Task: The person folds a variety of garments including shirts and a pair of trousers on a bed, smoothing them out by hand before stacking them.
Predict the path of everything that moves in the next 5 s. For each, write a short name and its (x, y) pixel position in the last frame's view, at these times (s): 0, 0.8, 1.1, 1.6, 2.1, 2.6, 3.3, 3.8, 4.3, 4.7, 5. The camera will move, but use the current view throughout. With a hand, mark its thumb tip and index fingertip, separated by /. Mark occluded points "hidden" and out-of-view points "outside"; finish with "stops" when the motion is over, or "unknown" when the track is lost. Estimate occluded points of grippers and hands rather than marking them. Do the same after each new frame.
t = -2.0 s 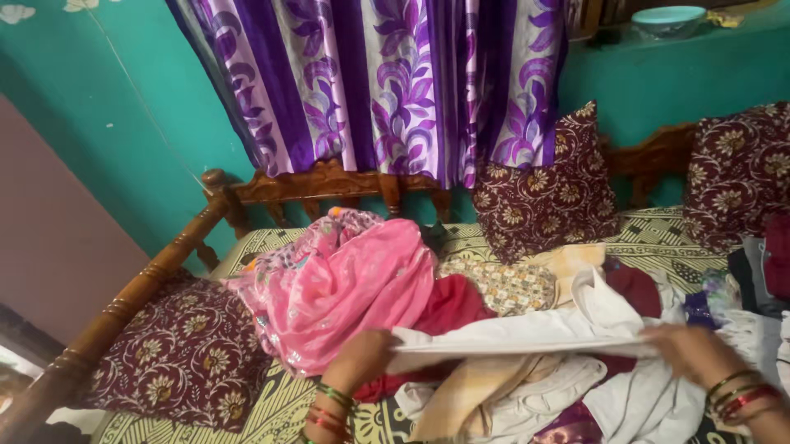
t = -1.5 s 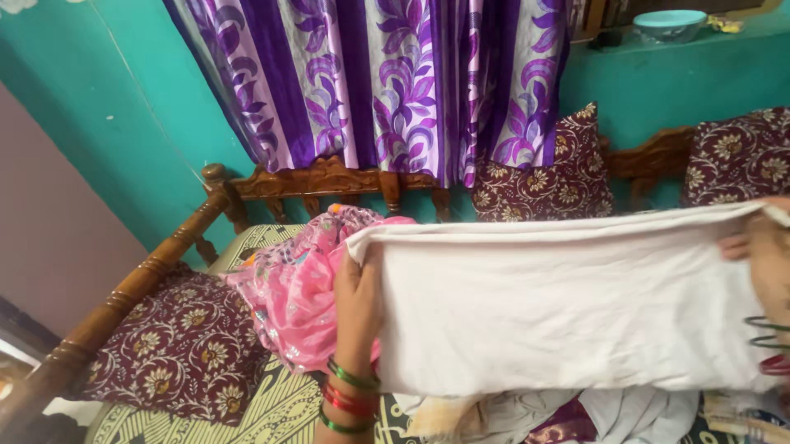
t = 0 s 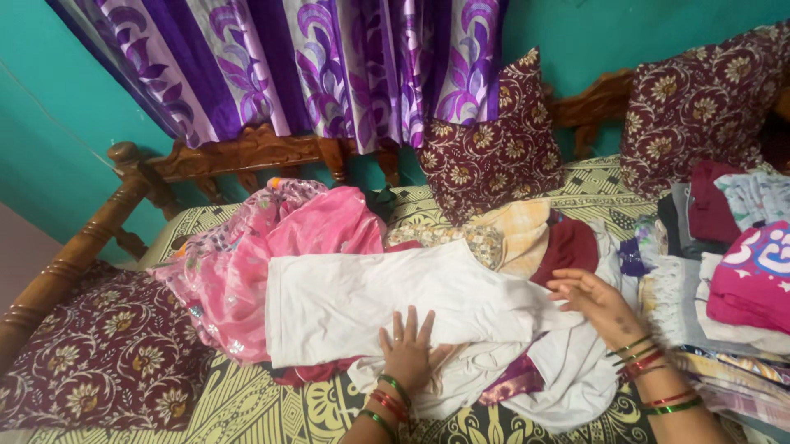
white garment: (413, 300) (418, 300) (415, 300) (413, 301) (419, 301) (422, 299) (422, 299) (519, 287) (477, 300) (442, 302) (440, 302)
left hand: (448, 347)/(429, 312) (451, 351)/(429, 312) (451, 351)/(429, 313) (450, 351)/(427, 313) (450, 352)/(429, 313) (449, 351)/(428, 311) (453, 352)/(434, 310) (416, 332)/(399, 295) (388, 299)/(398, 302) (401, 295)/(409, 297) (414, 302)/(406, 289)
right hand: (570, 293)/(557, 281) (591, 283)/(597, 275) (564, 297)/(557, 270) (546, 286)/(553, 270) (581, 276)/(598, 301) (602, 269)/(614, 271) (579, 283)/(597, 295) (630, 270)/(646, 273) (600, 218)/(613, 213) (394, 363)/(391, 347) (402, 370)/(401, 351)

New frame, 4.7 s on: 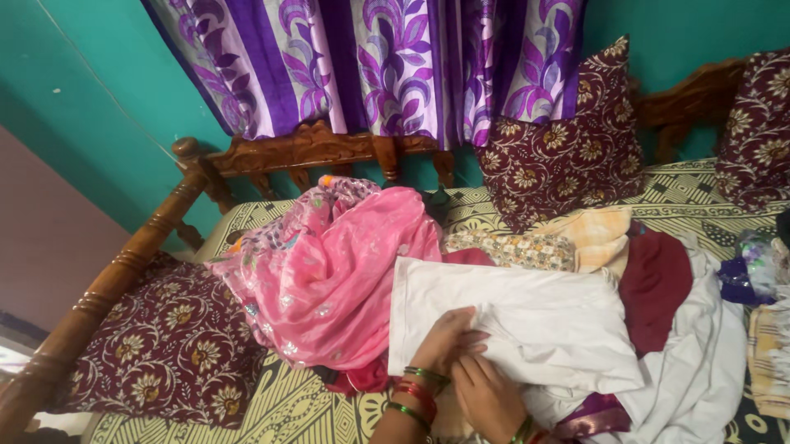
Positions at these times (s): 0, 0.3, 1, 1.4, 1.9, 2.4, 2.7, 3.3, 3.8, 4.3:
white garment: (516, 321) (512, 320) (513, 320) (532, 325) (528, 329) (528, 327) (518, 328) (525, 332) (544, 327) (541, 331)
left hand: (469, 310)/(474, 310) (482, 317)/(471, 302) (437, 325)/(429, 313) (474, 330)/(458, 317) (449, 341)/(438, 329) (454, 341)/(417, 313) (454, 345)/(419, 311) (454, 334)/(429, 301) (454, 313)/(464, 289) (454, 321)/(439, 295)
right hand: (462, 384)/(459, 366) (470, 392)/(468, 371) (547, 341)/(552, 310) (574, 364)/(571, 328) (568, 371)/(559, 332) (568, 384)/(576, 352) (558, 337)/(560, 307) (602, 324)/(614, 331) (604, 325)/(596, 293) (639, 327)/(652, 303)

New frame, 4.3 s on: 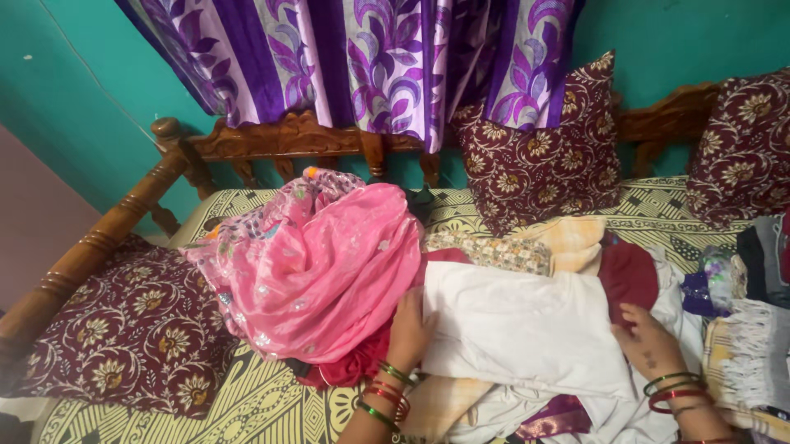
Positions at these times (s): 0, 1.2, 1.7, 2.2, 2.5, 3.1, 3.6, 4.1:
white garment: (518, 328) (477, 310) (473, 310) (467, 308) (473, 311) (465, 322) (474, 319) (530, 272)
left hand: (435, 316)/(420, 290) (513, 420)/(518, 390) (499, 420)/(499, 408) (481, 351)/(472, 313) (490, 362)/(467, 317) (435, 317)/(422, 308) (443, 318)/(435, 326) (442, 293)/(451, 296)
right hand: (611, 328)/(624, 304) (442, 340)/(452, 292) (440, 329)/(452, 295) (457, 331)/(454, 300) (475, 288)/(482, 260) (500, 400)/(489, 381) (511, 340)/(500, 335) (542, 265)/(527, 245)

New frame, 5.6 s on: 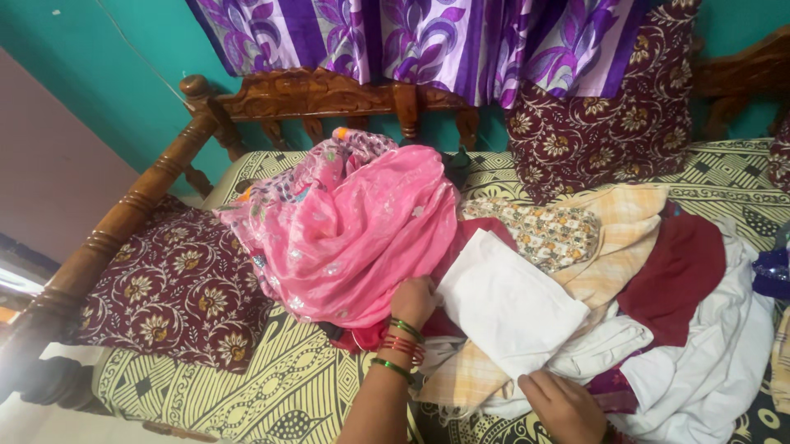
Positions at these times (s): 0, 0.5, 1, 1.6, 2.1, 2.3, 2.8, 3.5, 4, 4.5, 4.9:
white garment: (510, 303) (508, 301) (512, 302) (511, 304) (513, 303) (511, 306) (533, 293) (542, 325) (542, 331) (540, 326) (574, 343)
left hand: (440, 297)/(431, 293) (431, 277)/(429, 277) (429, 271)/(426, 273) (498, 309)/(482, 275) (458, 289)/(443, 266) (456, 273)/(447, 259) (474, 274)/(482, 276) (479, 288)/(492, 287) (482, 289)/(490, 290) (525, 319)/(531, 306) (558, 324)/(568, 312)
right hand: (536, 398)/(523, 377) (521, 393)/(513, 372) (545, 408)/(529, 386) (542, 362)/(548, 313) (575, 349)/(537, 315) (566, 310)/(576, 286) (558, 263)/(576, 235) (535, 376)/(535, 345) (581, 322)/(602, 291) (601, 307)/(610, 278) (600, 335)/(637, 266)

